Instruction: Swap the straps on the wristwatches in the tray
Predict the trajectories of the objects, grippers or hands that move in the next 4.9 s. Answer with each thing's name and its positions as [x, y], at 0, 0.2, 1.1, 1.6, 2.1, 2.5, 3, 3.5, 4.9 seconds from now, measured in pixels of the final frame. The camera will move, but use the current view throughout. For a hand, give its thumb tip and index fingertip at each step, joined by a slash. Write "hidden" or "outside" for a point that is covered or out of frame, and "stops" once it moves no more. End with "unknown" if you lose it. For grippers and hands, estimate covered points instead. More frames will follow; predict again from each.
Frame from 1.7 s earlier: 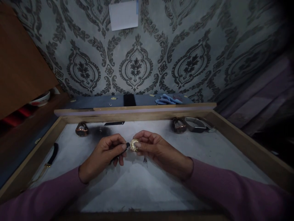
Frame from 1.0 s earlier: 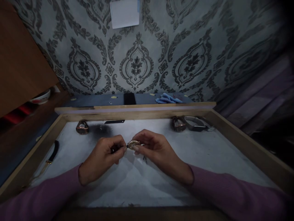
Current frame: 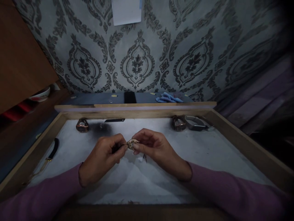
gold wristwatch with black half strap: [133, 144] [133, 144] [133, 149] [132, 148] [132, 148] [132, 150] stops
left hand: [127, 147]/[125, 155] [127, 146]/[125, 154] [127, 151]/[127, 150] [127, 150]/[128, 152] [125, 150]/[124, 154] [125, 151]/[125, 158] [127, 152]/[127, 155] [131, 155]/[127, 152] [126, 152]/[123, 155]
right hand: [131, 147]/[133, 145] [132, 145]/[134, 143] [132, 152]/[131, 151] [131, 151]/[131, 149] [130, 152]/[131, 150] [133, 152]/[131, 155] [132, 152]/[131, 152] [128, 152]/[129, 148] [131, 154]/[130, 154]

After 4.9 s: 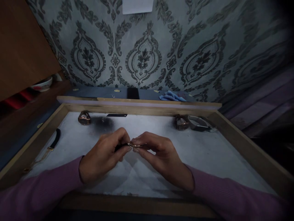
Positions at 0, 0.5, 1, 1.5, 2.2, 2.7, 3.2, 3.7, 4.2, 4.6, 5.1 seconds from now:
left hand: [129, 146]/[126, 149] [128, 148]/[130, 147] [126, 145]/[128, 152] [128, 145]/[129, 152] [129, 145]/[134, 144] [128, 144]/[131, 147] [126, 147]/[125, 153] [128, 136]/[130, 142] [132, 151]/[130, 150] [133, 149]/[130, 150] [131, 145]/[129, 147]
right hand: [135, 148]/[133, 148] [136, 146]/[135, 147] [136, 147]/[133, 149] [137, 148]/[134, 151] [136, 147]/[133, 145] [137, 146]/[132, 146] [133, 153]/[131, 150] [134, 144]/[134, 145] [132, 146]/[135, 145] [132, 145]/[134, 145] [131, 146]/[131, 142]

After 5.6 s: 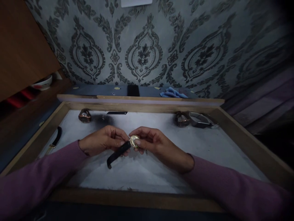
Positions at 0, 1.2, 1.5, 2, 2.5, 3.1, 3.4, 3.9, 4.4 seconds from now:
gold wristwatch with black half strap: [135, 141] [137, 136] [138, 129] [139, 128] [139, 125] [134, 133] [136, 135] [142, 133] [140, 138]
black strap with gold clasp: [57, 138] [57, 138] [57, 138] [57, 138] [57, 138] [60, 135] [94, 134] [124, 134] [120, 136]
left hand: [130, 145]/[130, 144] [134, 142]/[131, 144] [137, 137]/[135, 139] [138, 139]/[131, 140] [109, 133]/[110, 133] [57, 141]/[57, 143] [93, 141]/[87, 140] [121, 137]/[119, 137] [118, 136]/[116, 137]
right hand: [132, 141]/[130, 138] [133, 142]/[133, 133] [136, 134]/[133, 136] [136, 133]/[136, 134] [136, 131]/[136, 132] [135, 133]/[132, 140] [136, 135]/[134, 144] [144, 132]/[145, 140] [140, 137]/[140, 143]

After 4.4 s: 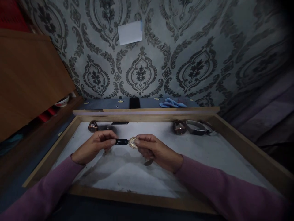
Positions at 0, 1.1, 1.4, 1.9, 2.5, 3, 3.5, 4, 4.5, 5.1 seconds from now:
gold wristwatch with black half strap: [134, 142] [138, 145] [138, 145] [139, 143] [142, 136] [145, 131] [143, 133] [141, 138] stops
black strap with gold clasp: [120, 142] [125, 148] [126, 148] [126, 147] [126, 138] [127, 134] [125, 139] [125, 144] stops
left hand: [117, 140]/[116, 142] [124, 148]/[122, 150] [124, 148]/[122, 150] [123, 146]/[122, 149] [117, 157]/[115, 156] [106, 142]/[110, 135] [112, 143]/[115, 140] [116, 147]/[116, 151] [116, 144]/[115, 146] [114, 142]/[115, 147]
right hand: [133, 141]/[135, 146] [130, 149]/[136, 151] [129, 148]/[136, 151] [130, 147]/[138, 151] [136, 138]/[144, 142] [139, 133]/[147, 137] [136, 137]/[145, 141] [133, 141]/[142, 146] [134, 140]/[143, 145] [134, 140]/[143, 143]

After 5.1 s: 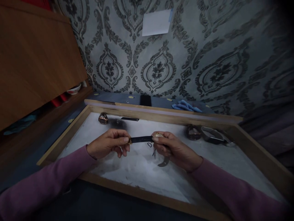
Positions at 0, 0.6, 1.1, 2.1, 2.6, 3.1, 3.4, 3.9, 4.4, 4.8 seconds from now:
gold wristwatch with black half strap: [158, 136] [158, 140] [154, 148] [154, 149] [157, 155] [156, 153] [158, 153] [160, 154] [145, 134] [146, 131]
black strap with gold clasp: [139, 139] [141, 146] [140, 151] [139, 154] [142, 151] [140, 160] [142, 165] [148, 161] [140, 142] [138, 143]
left hand: [131, 138]/[129, 143] [140, 156]/[139, 154] [147, 149]/[141, 156] [152, 150]/[147, 154] [153, 148]/[149, 153] [159, 156]/[153, 159] [165, 163]/[162, 164] [163, 154]/[160, 157] [146, 134]/[146, 132] [148, 133]/[147, 130]
right hand: [151, 139]/[160, 143] [150, 143]/[157, 147] [151, 135]/[148, 147] [153, 136]/[151, 145] [155, 134]/[146, 145] [157, 137]/[146, 133] [153, 142]/[145, 134] [166, 135]/[157, 132] [136, 144]/[143, 143] [139, 138]/[143, 135]

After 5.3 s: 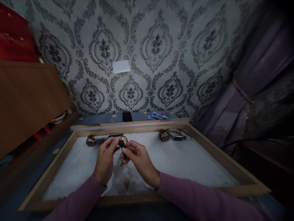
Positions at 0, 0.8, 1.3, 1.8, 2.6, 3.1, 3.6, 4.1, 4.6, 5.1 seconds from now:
gold wristwatch with black half strap: [123, 141] [118, 141] [119, 137] [121, 138] [122, 139] [122, 140] [123, 139] [141, 122] [153, 136] [154, 137]
black strap with gold clasp: [123, 149] [128, 147] [128, 151] [127, 150] [128, 150] [128, 151] [129, 148] [145, 129] [156, 143] [158, 145]
left hand: [121, 138]/[121, 143] [123, 135]/[122, 135] [120, 133]/[119, 130] [122, 134]/[120, 131] [124, 137]/[122, 135] [125, 137]/[123, 135] [125, 136]/[123, 136] [144, 120]/[141, 119] [156, 134]/[152, 133] [158, 136]/[154, 135]
right hand: [120, 148]/[123, 149] [127, 146]/[126, 148] [125, 147]/[122, 142] [124, 147]/[123, 145] [125, 149]/[121, 145] [124, 149]/[122, 147] [126, 147]/[124, 147] [144, 129]/[141, 129] [157, 142]/[154, 142] [154, 142]/[157, 145]

